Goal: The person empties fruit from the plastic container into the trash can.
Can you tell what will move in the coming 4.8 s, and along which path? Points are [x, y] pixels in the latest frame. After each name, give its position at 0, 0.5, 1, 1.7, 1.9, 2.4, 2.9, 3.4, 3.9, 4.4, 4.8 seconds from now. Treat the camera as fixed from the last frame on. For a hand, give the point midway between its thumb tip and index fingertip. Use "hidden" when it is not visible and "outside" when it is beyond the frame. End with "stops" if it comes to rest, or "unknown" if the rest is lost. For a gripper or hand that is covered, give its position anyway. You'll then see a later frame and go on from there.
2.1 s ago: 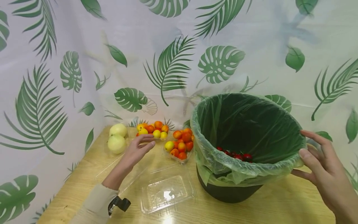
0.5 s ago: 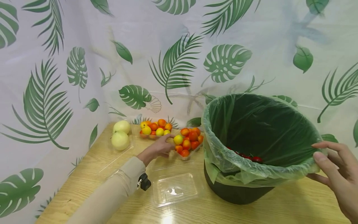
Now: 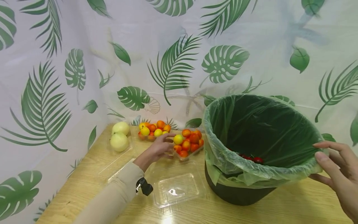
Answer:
small clear plastic fruit tray: [187, 145] [186, 137] [174, 123] [168, 115] [172, 113] [195, 97] [224, 101] [230, 104] stops
left hand: [181, 138] [178, 131] [167, 119] [155, 113] [157, 112] [177, 96] [208, 97] [215, 102] [219, 105] [220, 109] [223, 112]
right hand: [310, 147] [310, 146] [312, 144] [306, 143] stops

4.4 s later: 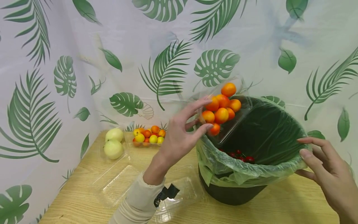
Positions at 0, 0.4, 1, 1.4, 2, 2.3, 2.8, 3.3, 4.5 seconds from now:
small clear plastic fruit tray: [223, 112] [222, 113] [221, 113] [221, 114] [223, 115] [224, 115] [224, 115] [218, 97] [162, 134]
left hand: [214, 115] [217, 118] [217, 119] [218, 121] [218, 121] [219, 121] [220, 122] [197, 113] [160, 127]

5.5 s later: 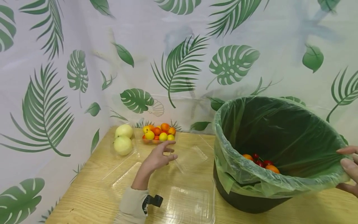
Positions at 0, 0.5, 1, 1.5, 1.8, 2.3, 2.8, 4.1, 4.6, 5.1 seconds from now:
small clear plastic fruit tray: [159, 136] [159, 136] [159, 136] [159, 136] [159, 136] [163, 136] [163, 134] [161, 118] [163, 118] [172, 119]
black trash can with green liner: [272, 154] [272, 154] [271, 154] [271, 154] [271, 154] [271, 154] [271, 154] [271, 154] [265, 154] [265, 153]
left hand: [183, 145] [179, 145] [163, 128] [157, 119] [152, 123] [157, 130] [156, 127] [148, 116] [147, 116] [150, 118]

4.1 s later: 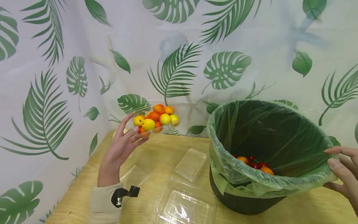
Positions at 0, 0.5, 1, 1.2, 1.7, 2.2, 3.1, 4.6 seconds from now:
small clear plastic fruit tray: [156, 120] [156, 119] [161, 118] [163, 116] [182, 105] [209, 100] [228, 107] [238, 110]
left hand: [145, 119] [144, 119] [146, 120] [146, 119] [160, 108] [187, 104] [215, 112] [225, 121]
right hand: [320, 151] [314, 151] stops

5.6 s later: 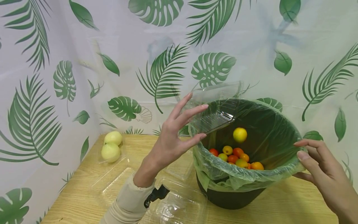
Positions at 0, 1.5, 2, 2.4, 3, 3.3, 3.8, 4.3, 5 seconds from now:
small clear plastic fruit tray: [216, 109] [153, 109] [144, 122] [146, 134] [151, 146] stops
left hand: [207, 120] [140, 119] [141, 122] [145, 127] [148, 135] [149, 134] [146, 129] [125, 132] [106, 141]

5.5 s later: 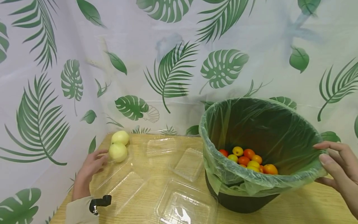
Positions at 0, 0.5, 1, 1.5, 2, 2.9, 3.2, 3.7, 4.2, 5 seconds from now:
clear tray with two pale pears: [119, 149] [118, 148] [119, 148] [119, 147] [119, 148] [119, 145] [122, 143] [121, 135] [123, 129] [138, 124]
left hand: [119, 151] [120, 152] [117, 147] [118, 146] [120, 145] [115, 142] [116, 140] [115, 134] [114, 130] [125, 125]

